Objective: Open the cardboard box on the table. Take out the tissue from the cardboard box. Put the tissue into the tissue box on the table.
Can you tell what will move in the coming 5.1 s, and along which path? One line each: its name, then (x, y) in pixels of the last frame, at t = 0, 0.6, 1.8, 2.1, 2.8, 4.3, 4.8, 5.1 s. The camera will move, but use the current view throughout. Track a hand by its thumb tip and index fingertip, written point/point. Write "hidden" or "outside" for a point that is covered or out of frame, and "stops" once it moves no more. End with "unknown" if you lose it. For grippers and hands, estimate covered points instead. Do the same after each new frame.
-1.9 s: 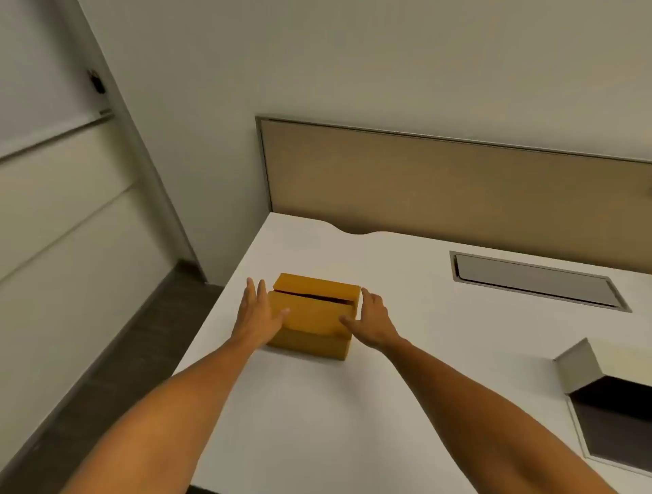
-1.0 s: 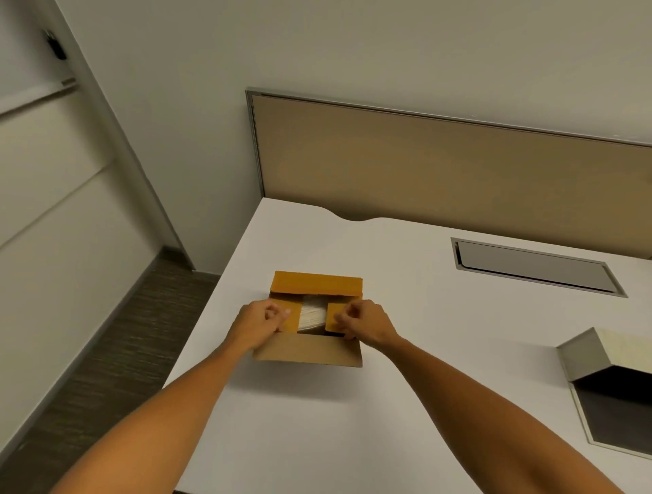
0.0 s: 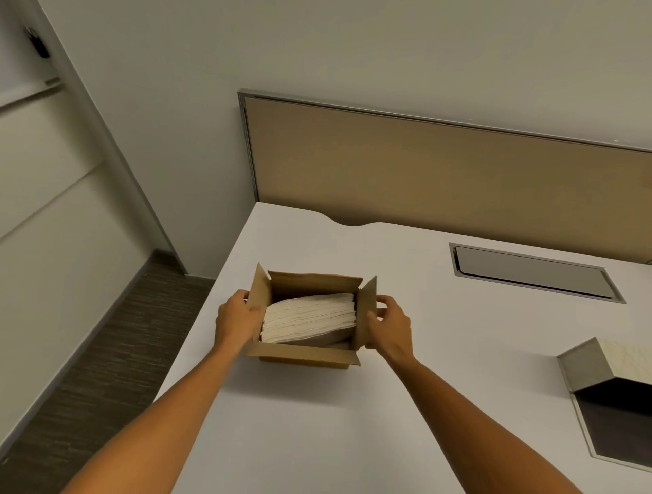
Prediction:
stack of white tissues: (309, 319) (309, 319) (306, 322) (308, 322) (308, 288) (470, 441) (469, 444) (485, 456)
left hand: (259, 306)/(254, 300) (279, 321)/(280, 294) (298, 343)/(299, 300) (286, 341)/(297, 300) (288, 306)/(278, 250) (449, 465)/(429, 411) (447, 469)/(421, 411) (460, 453)/(438, 422)
right hand: (367, 310)/(373, 298) (345, 321)/(336, 292) (323, 338)/(310, 294) (334, 329)/(328, 299) (336, 300)/(334, 268) (502, 478)/(514, 427) (501, 480)/(511, 423) (530, 466)/(518, 438)

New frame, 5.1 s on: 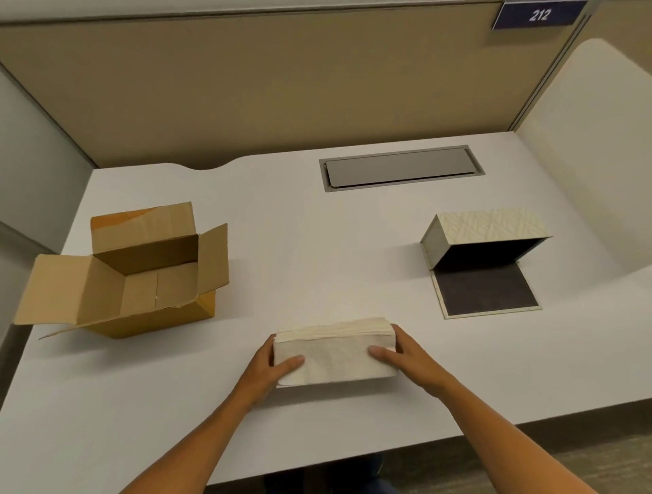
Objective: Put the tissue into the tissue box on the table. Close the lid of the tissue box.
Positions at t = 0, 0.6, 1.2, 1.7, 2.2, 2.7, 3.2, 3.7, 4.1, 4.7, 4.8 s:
stack of white tissues: (335, 352) (361, 377) (439, 316) (507, 287) (507, 272) (500, 268) (498, 268) (502, 265) (505, 272) stops
left hand: (307, 359)/(296, 337) (327, 359)/(326, 372) (391, 297)/(379, 292) (455, 279)/(428, 277) (461, 272)/(448, 277) (458, 263)/(421, 269) (453, 263)/(424, 270) (454, 265)/(421, 260) (441, 224)/(422, 212) (449, 242)/(438, 225) (453, 250)/(443, 232)
right hand: (367, 347)/(371, 326) (388, 359)/(387, 363) (466, 310)/(466, 313) (529, 276)/(522, 277) (531, 257)/(533, 261) (524, 256)/(528, 259) (521, 254)/(529, 256) (525, 252)/(530, 256) (554, 205)/(547, 198) (539, 233)/(538, 216) (545, 240)/(547, 223)

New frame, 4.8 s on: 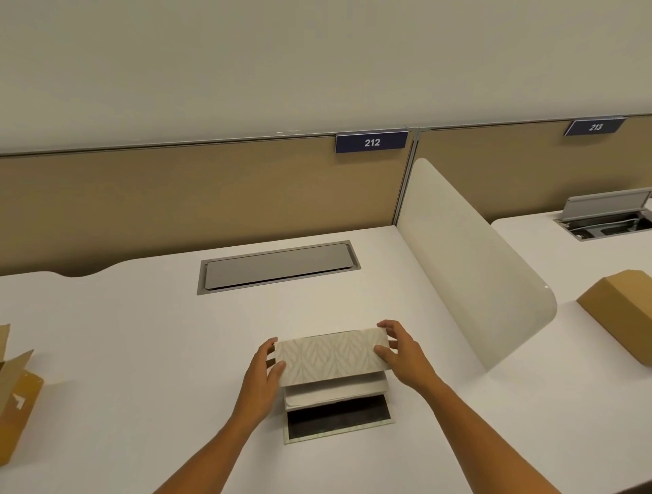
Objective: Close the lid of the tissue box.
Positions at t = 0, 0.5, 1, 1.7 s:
cream patterned tissue box: (333, 363) (336, 382) (337, 392) (335, 392)
left hand: (282, 362)/(277, 341) (286, 389)/(286, 383) (287, 416)/(288, 401) (285, 410)/(271, 378)
right hand: (376, 345)/(378, 326) (384, 373)/(386, 372) (388, 404)/(389, 383) (379, 396)/(380, 359)

